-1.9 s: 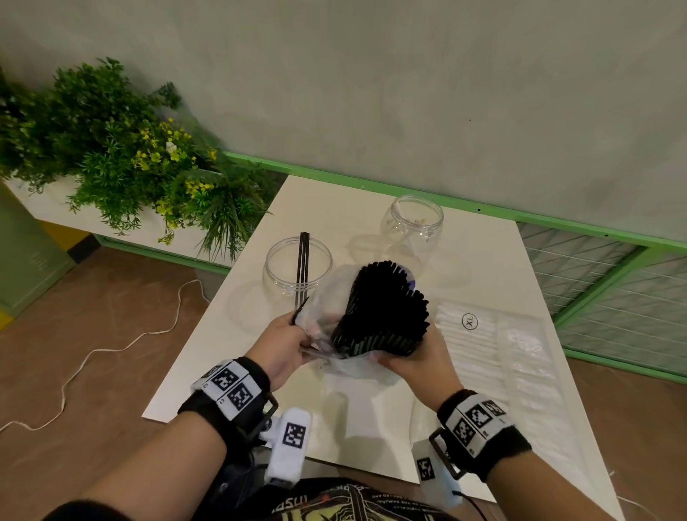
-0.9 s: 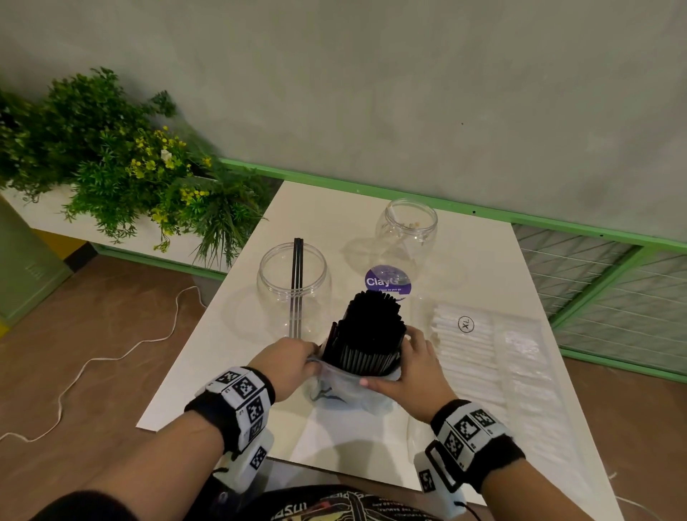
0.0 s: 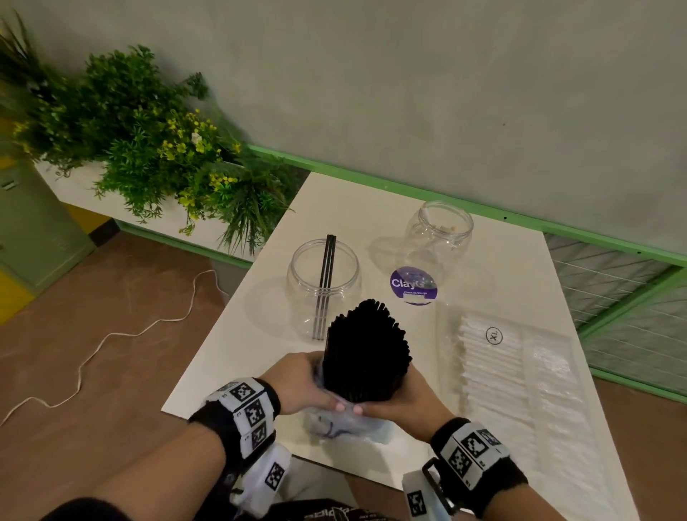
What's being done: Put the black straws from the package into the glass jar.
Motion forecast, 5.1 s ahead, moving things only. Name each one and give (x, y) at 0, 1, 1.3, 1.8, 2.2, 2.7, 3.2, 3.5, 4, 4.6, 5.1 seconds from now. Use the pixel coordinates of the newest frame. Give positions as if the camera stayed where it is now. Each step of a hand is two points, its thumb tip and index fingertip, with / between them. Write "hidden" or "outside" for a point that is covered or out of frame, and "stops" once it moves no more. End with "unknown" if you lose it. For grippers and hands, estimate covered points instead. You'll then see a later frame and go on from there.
plastic bag of black straws: (360, 376) (244, 334) (244, 336) (260, 338) (259, 336) (264, 337) (263, 336) (262, 336) stops
bunch of black straws: hidden hidden (256, 312) (247, 283) (267, 231) (327, 203) (302, 261) (294, 269) (306, 265) (311, 266) (276, 257)
left hand: (343, 408)/(339, 365) (230, 354)/(227, 322) (230, 358)/(227, 319) (234, 355)/(232, 319) (234, 356)/(229, 332) (230, 354)/(233, 336) (226, 350)/(228, 337) (224, 350)/(228, 339) (223, 346)/(226, 338) (220, 351)/(225, 338) (219, 354)/(224, 343)
right hand: (352, 407)/(369, 353) (247, 342)/(271, 299) (250, 337)/(270, 323) (272, 275)/(275, 278) (302, 191)/(311, 184) (369, 170)/(372, 168) (321, 239)/(335, 225) (317, 242)/(309, 239) (324, 236)/(324, 237) (330, 227)/(336, 229) (300, 256)/(307, 237)

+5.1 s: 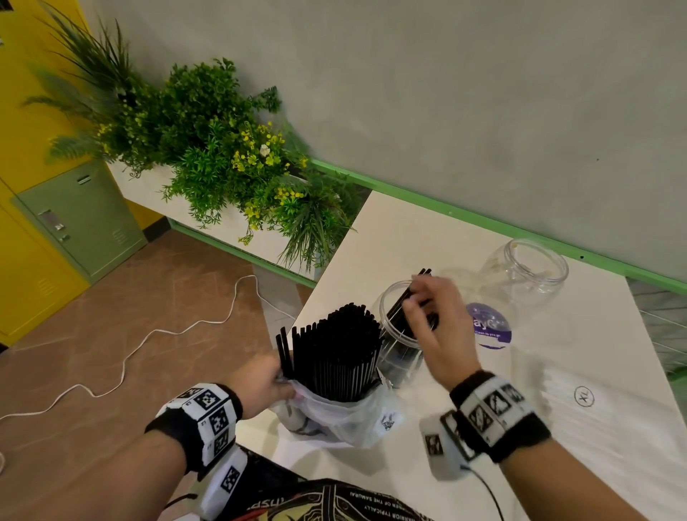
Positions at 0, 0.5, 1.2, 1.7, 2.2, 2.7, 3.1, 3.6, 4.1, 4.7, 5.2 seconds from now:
bunch of black straws: hidden hidden (397, 351) (406, 333) (417, 308) (478, 263) (445, 287) (410, 312) (416, 310) hidden hidden
left hand: (296, 388)/(303, 377) (313, 388)/(314, 373) (323, 406)/(319, 372) (322, 399)/(317, 373) (318, 399)/(311, 375) (311, 388)/(297, 379) (310, 388)/(303, 378) (309, 389)/(299, 380) (310, 389)/(301, 378) (307, 387)/(300, 372) (305, 387)/(299, 373)
right hand: (407, 301)/(412, 278) (335, 393)/(355, 341) (359, 352)/(382, 356) (400, 291)/(417, 267) (417, 254)/(428, 214) (514, 201)/(551, 165) (469, 229)/(493, 208) (400, 294)/(406, 281) (424, 270)/(434, 257) (399, 286)/(404, 268) (410, 274)/(417, 268)

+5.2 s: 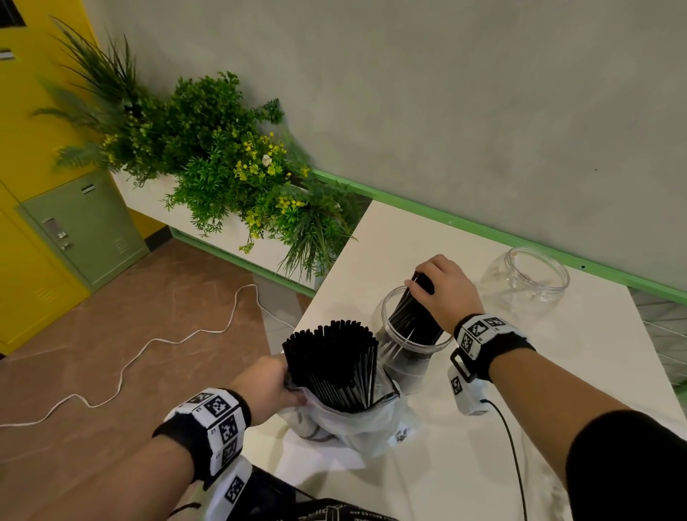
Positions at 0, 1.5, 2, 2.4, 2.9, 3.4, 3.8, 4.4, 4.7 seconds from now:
bunch of black straws: hidden (369, 371) (394, 356) (398, 350) (400, 340) (429, 311) (488, 265) (418, 307) (408, 313)
left hand: (303, 396)/(298, 381) (311, 395)/(307, 382) (321, 406)/(322, 373) (329, 409)/(324, 367) (333, 401)/(325, 368) (330, 398)/(323, 377) (329, 398)/(323, 378) (328, 399)/(324, 370) (328, 399)/(325, 367)
right hand: (410, 281)/(417, 276) (335, 394)/(356, 362) (364, 357)/(377, 357) (373, 343)/(383, 345) (386, 310)/(399, 297) (437, 256)/(463, 211) (528, 208)/(582, 162) (419, 278)/(441, 268) (406, 300)/(417, 279)

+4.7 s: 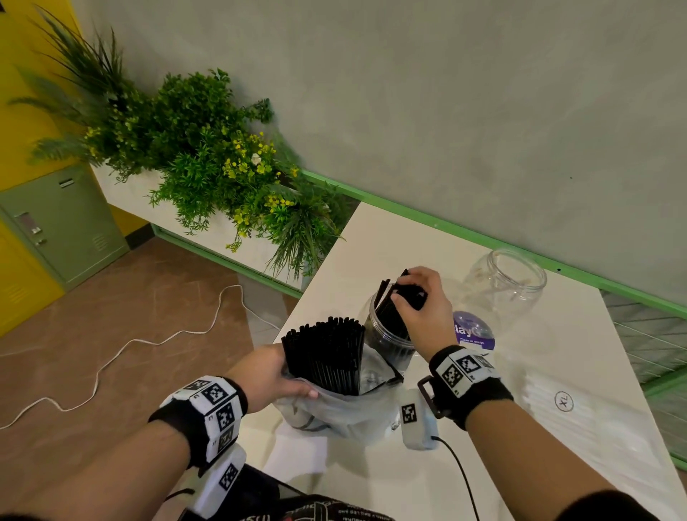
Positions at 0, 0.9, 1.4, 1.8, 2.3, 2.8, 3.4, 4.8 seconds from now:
left hand: (318, 392)/(315, 361) (315, 394)/(306, 365) (316, 394)/(308, 367) (313, 394)/(305, 364) (313, 390)/(305, 362) (310, 385)/(304, 363) (308, 390)/(299, 361) (331, 394)/(320, 373)
right hand: (395, 296)/(405, 276) (425, 299)/(422, 278) (393, 276)/(394, 269) (406, 298)/(411, 272) (385, 287)/(388, 266) (381, 277)/(396, 256) (387, 266)/(391, 271) (338, 397)/(346, 345)

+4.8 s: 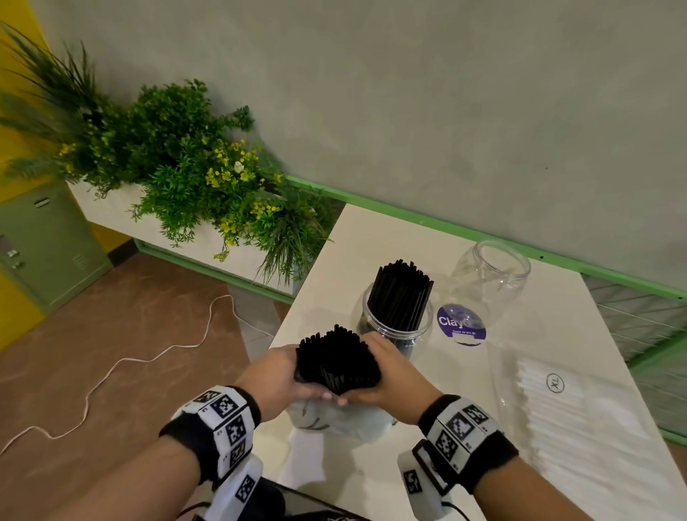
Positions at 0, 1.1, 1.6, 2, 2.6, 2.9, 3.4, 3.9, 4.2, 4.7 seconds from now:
bunch of black straws: hidden (404, 325) (418, 287) (459, 249) (404, 288) (397, 299) hidden hidden hidden hidden
left hand: (330, 394)/(318, 374) (326, 382)/(319, 357) (326, 383)/(315, 362) (324, 383)/(317, 360) (323, 387)/(316, 363) (323, 388)/(315, 366) stops
right hand: (338, 396)/(342, 345) (405, 287)/(414, 277) (431, 232)/(449, 194) (491, 191)/(524, 157) (398, 271)/(410, 249) (390, 298)/(393, 273) (407, 295)/(401, 271) (364, 295)/(380, 262) (378, 274)/(392, 263) (383, 271)/(391, 267)

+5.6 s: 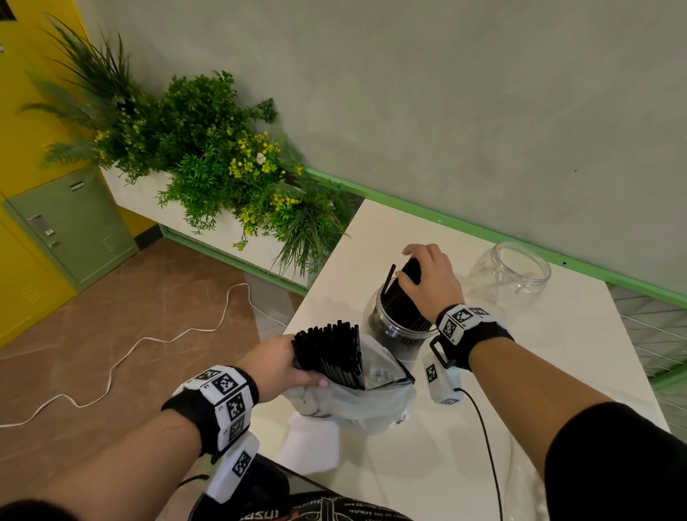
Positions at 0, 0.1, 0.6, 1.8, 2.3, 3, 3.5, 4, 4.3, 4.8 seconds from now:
bunch of black straws: hidden hidden hidden (408, 321) (419, 290) (463, 269) (411, 293) (404, 297) hidden hidden
left hand: (328, 381)/(320, 359) (328, 381)/(320, 359) (331, 382)/(319, 361) (333, 376)/(323, 356) stops
right hand: (400, 271)/(402, 252) (396, 274)/(390, 251) (377, 313)/(393, 262) (407, 278)/(429, 256) (424, 238)/(447, 199) (495, 219)/(532, 196) (401, 275)/(417, 259) (416, 265)/(407, 247) (392, 290)/(387, 280) (409, 302)/(404, 284)

